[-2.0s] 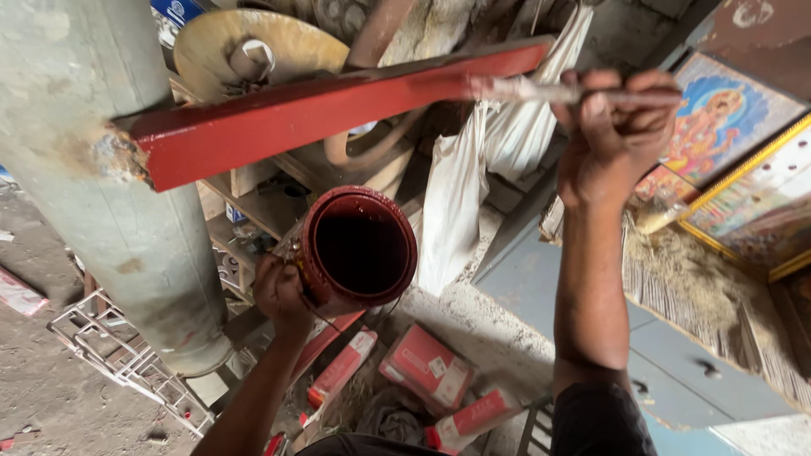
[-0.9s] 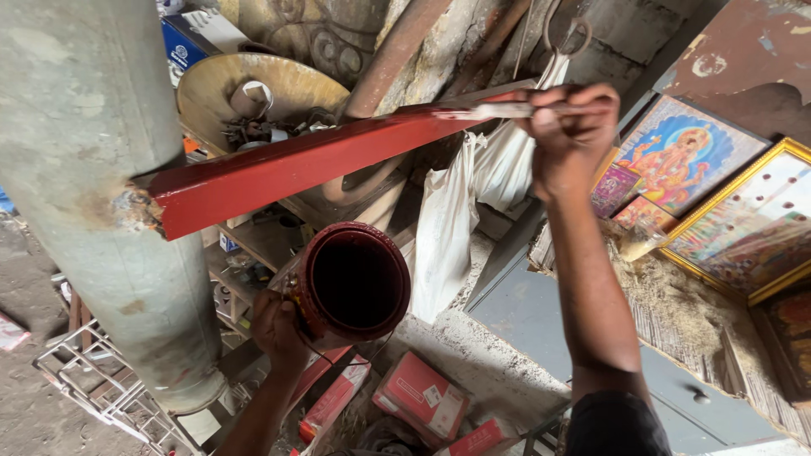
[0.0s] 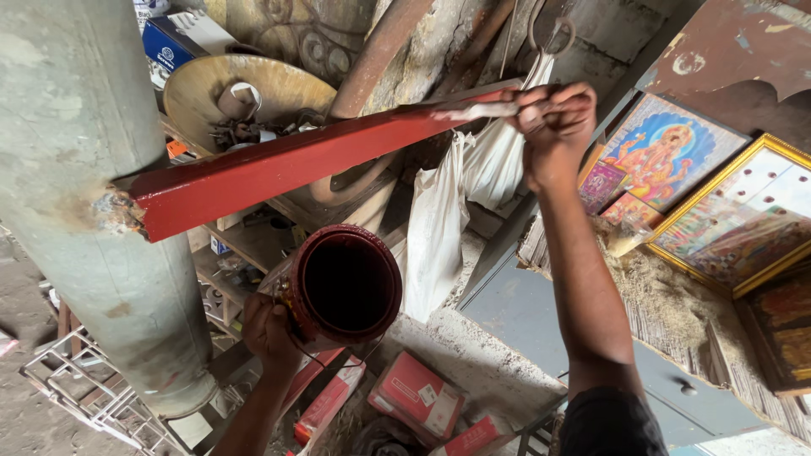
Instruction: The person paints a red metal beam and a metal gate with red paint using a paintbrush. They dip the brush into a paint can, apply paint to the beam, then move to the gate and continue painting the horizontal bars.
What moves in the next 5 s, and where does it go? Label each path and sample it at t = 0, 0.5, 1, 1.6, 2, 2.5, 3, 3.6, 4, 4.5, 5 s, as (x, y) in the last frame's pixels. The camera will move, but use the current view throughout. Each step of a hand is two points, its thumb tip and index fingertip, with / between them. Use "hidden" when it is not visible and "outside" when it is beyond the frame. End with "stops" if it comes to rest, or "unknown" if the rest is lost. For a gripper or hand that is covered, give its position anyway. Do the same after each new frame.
open can of red paint: (340, 289) (339, 285) (338, 283) (333, 286) (332, 285) (333, 288) (332, 285) (335, 281) (349, 325) (309, 415) outside
paintbrush: (501, 110) (509, 100) (525, 92) (537, 83) (551, 73) (542, 81) (540, 90) (496, 191) (457, 316) (429, 351) outside
left hand: (278, 301)/(282, 320) (278, 301)/(282, 316) (275, 300)/(278, 315) (273, 303)/(276, 317) (272, 303)/(279, 316) (269, 303)/(276, 314) (267, 305)/(267, 304) (266, 307)/(273, 318) (274, 372)/(283, 380) outside outside
right hand: (532, 101)/(562, 94) (542, 95)/(570, 86) (560, 87)/(587, 77) (563, 82)/(591, 72) (576, 65)/(599, 56) (566, 69)/(585, 71) (558, 83)/(575, 86) (534, 221)/(551, 225) (508, 328)/(521, 318) (478, 364)/(486, 354) outside

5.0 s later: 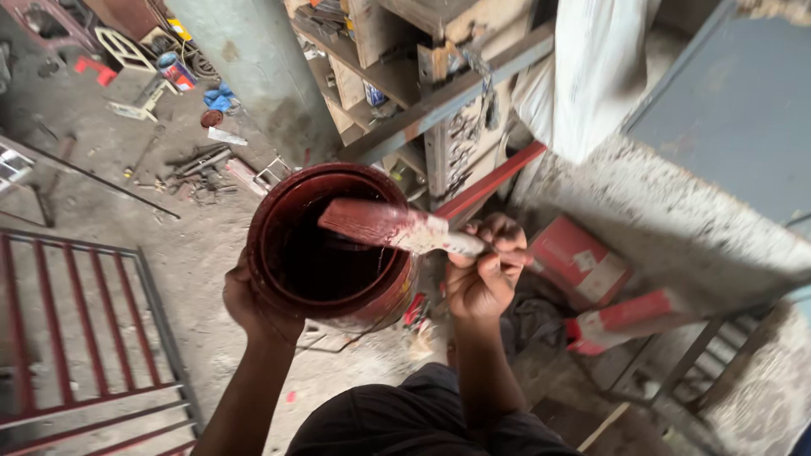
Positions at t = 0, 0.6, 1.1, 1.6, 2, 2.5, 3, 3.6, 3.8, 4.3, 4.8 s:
open can of red paint: (333, 246) (275, 239) (241, 239) (251, 229) (279, 214) (303, 187) (283, 193) (256, 265) (260, 312) (222, 444) outside
paintbrush: (421, 232) (470, 15) outside outside outside outside outside (424, 80) (358, 158) (201, 286) outside
left hand: (251, 264)/(264, 237) (199, 268)/(199, 217) (183, 272)/(182, 221) (159, 263)/(166, 209) (190, 241)/(197, 191) (204, 212)/(216, 163) (197, 220)/(215, 169) (182, 327)/(200, 286) (198, 385)/(215, 356) outside outside
right hand: (492, 258)/(502, 246) (483, 36)/(491, 51) (406, 53)/(420, 72) (416, 50)/(429, 67) (472, 15)/(479, 35) (479, 18)/(489, 35) (498, 8)/(506, 27) (466, 112)/(478, 107) (413, 173)/(424, 158) (252, 273)/(257, 254) outside/(94, 452)

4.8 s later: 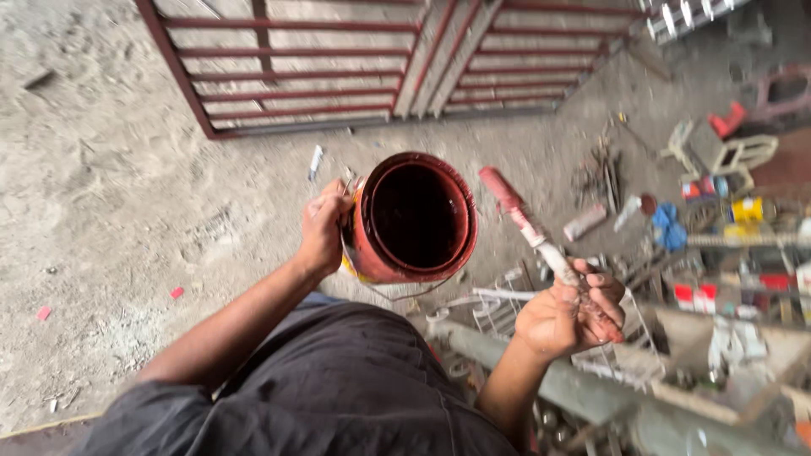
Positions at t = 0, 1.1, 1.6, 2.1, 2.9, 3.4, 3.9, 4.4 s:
open can of red paint: (409, 220) (277, 196) (208, 199) (52, 166) outside outside (86, 54) (321, 140)
paintbrush: (542, 246) (370, 171) (294, 157) (119, 107) outside outside outside (403, 158)
left hand: (347, 201)/(337, 217) (220, 247)/(228, 261) (149, 256)/(161, 271) outside outside outside outside (269, 102)/(261, 107)
right hand: (569, 290)/(599, 296) (412, 177)/(417, 165) (332, 153)/(337, 142) (168, 97)/(172, 86) outside outside outside (428, 204)/(436, 206)

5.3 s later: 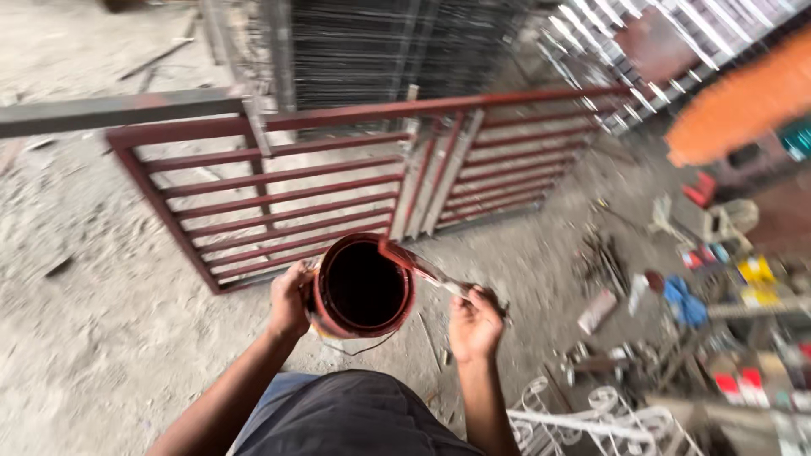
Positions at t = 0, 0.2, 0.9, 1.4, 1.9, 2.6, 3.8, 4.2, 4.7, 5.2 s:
open can of red paint: (361, 286) (343, 276) (310, 266) (296, 263) (260, 263) (254, 262) (251, 263) (270, 265) (364, 282) (487, 319)
paintbrush: (438, 277) (444, 268) (418, 258) (389, 272) (347, 262) (322, 265) (303, 262) (329, 266) (415, 298) (536, 347)
left hand: (305, 275)/(302, 283) (285, 264)/(283, 273) (248, 253)/(241, 261) (235, 252)/(232, 255) (199, 250)/(192, 257) (186, 243)/(177, 252) (186, 257)/(179, 265) (211, 252)/(203, 260) (321, 254)/(313, 260) (457, 279)/(456, 284)
right hand: (478, 294)/(479, 291) (476, 285)/(477, 282) (448, 271)/(447, 269) (421, 280)/(423, 275) (373, 266)/(379, 261) (355, 273)/(364, 268) (323, 260)/(329, 255) (351, 266)/(355, 260) (443, 308)/(450, 304) (582, 375)/(592, 373)

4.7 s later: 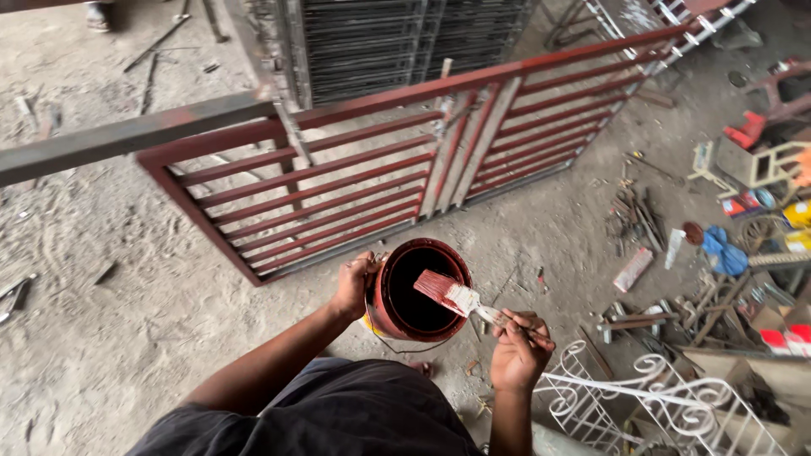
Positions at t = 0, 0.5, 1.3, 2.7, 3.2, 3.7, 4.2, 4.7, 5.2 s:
open can of red paint: (419, 291) (544, 315) (685, 215) (768, 43) (726, 4) (708, 33) (715, 27) (727, 1) outside
paintbrush: (474, 305) (597, 341) (714, 249) (782, 51) (744, 2) (709, 35) (718, 29) (739, 2) outside
rusty metal armchair: (659, 13) (659, 13) (659, 13) (659, 13) (659, 13) (668, 4) (677, 10) (700, 8) (701, 3)
left hand: (372, 265)/(365, 273) (511, 277)/(511, 282) (661, 175)/(655, 181) (743, 31)/(744, 34) outside/(720, 4) (711, 34)/(714, 35) (716, 28)/(718, 30) (716, 2)/(718, 5) outside
right hand: (512, 324)/(520, 320) (653, 373)/(664, 372) (771, 269)/(777, 266) outside (727, 29)/(720, 34) (699, 4)/(695, 10) (704, 19)/(701, 19) (732, 14)/(722, 22) outside

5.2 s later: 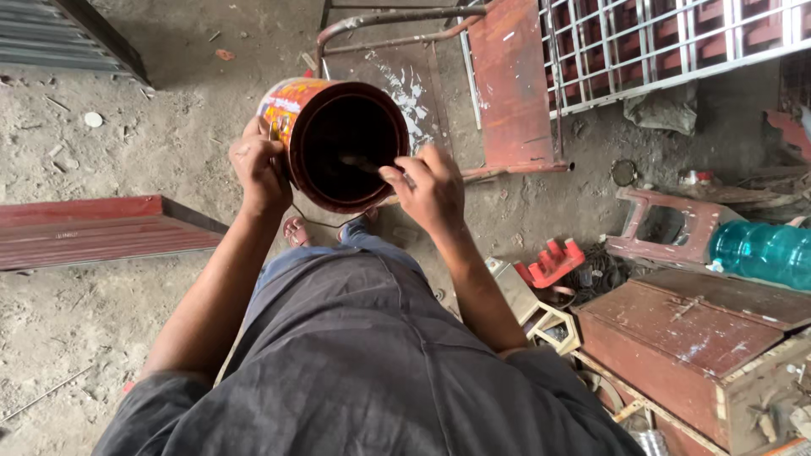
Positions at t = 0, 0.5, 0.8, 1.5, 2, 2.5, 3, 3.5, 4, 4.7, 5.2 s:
open can of red paint: (336, 143) (328, 151) (323, 156) (319, 152) (331, 148) (332, 134) (325, 108) (292, 128) (299, 165) (303, 169) (309, 174)
paintbrush: (367, 166) (358, 174) (351, 179) (403, 164) (430, 167) (402, 155) (460, 126) (409, 98) (378, 68) (337, 81) (447, 61)
left hand: (273, 146)/(270, 158) (275, 151)/(266, 165) (278, 155)/(270, 169) (274, 154)/(273, 168) (285, 150)/(283, 164) (274, 132)/(277, 138) (265, 118)/(265, 131) (255, 151)/(254, 160) (261, 181)/(261, 182) (263, 181)/(263, 186) (268, 187)/(271, 184)
right hand: (382, 171)/(399, 165) (370, 188)/(385, 183) (361, 169)/(365, 154) (412, 173)/(426, 170) (438, 177)/(455, 177) (422, 187)/(422, 183) (485, 139)/(489, 134) (431, 95)/(434, 94) (398, 65)/(401, 64) (343, 89)/(346, 86) (446, 64)/(447, 61)

